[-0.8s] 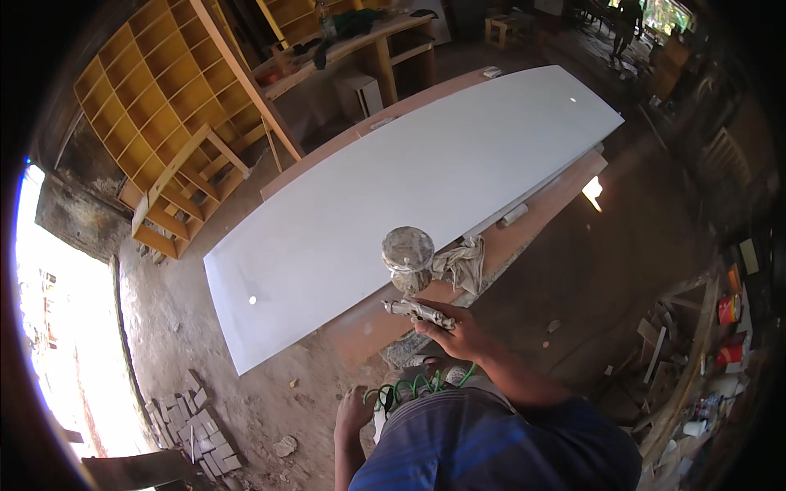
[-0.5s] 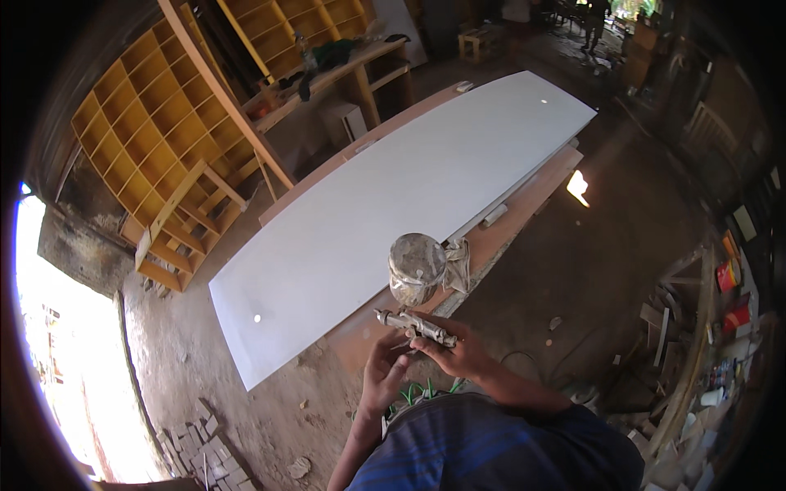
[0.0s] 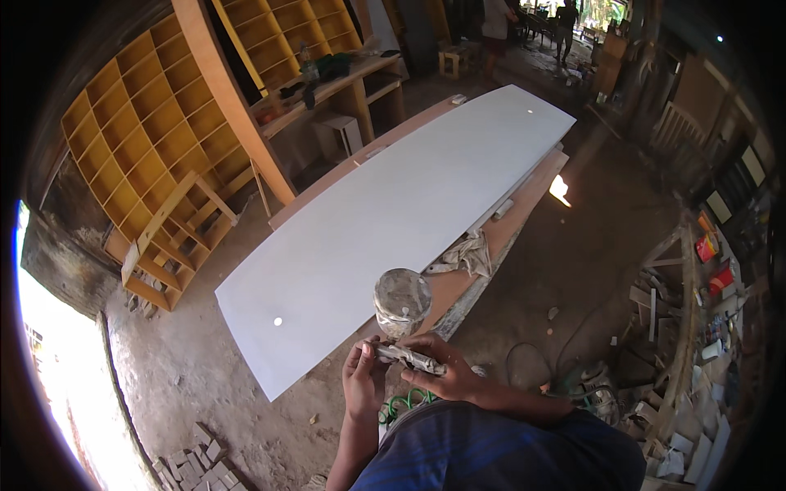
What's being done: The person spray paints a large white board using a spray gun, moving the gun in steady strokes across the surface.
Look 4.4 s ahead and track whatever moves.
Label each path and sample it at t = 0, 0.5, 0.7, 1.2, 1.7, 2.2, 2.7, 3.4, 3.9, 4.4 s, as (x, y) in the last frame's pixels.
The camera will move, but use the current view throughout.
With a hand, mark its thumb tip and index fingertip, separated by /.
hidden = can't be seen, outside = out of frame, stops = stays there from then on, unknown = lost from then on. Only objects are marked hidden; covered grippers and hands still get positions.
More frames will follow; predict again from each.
metal spray gun with paint cup: (400, 329) (384, 360) (376, 365) (379, 363) (434, 325) (449, 301) (434, 300) (378, 322) (424, 295) (473, 254)
green coiled air hose: (404, 403) (357, 429) (348, 435) (358, 427) (376, 415) (371, 419) (410, 411) (381, 421) (394, 409) (425, 379)
left hand: (366, 345)/(376, 338) (335, 365)/(352, 358) (329, 366)/(346, 370) (344, 353)/(350, 376) (387, 369)/(390, 376) (418, 399)/(420, 377) (388, 422)/(380, 411) (365, 431)/(352, 424) (375, 417)/(362, 406) (402, 388)/(388, 378)
right hand: (407, 373)/(404, 346) (369, 401)/(365, 391) (361, 408)/(363, 402) (369, 406)/(368, 394) (407, 369)/(406, 354) (425, 341)/(421, 348) (424, 334)/(424, 341) (374, 347)/(377, 353) (413, 320)/(415, 324) (462, 275)/(461, 282)

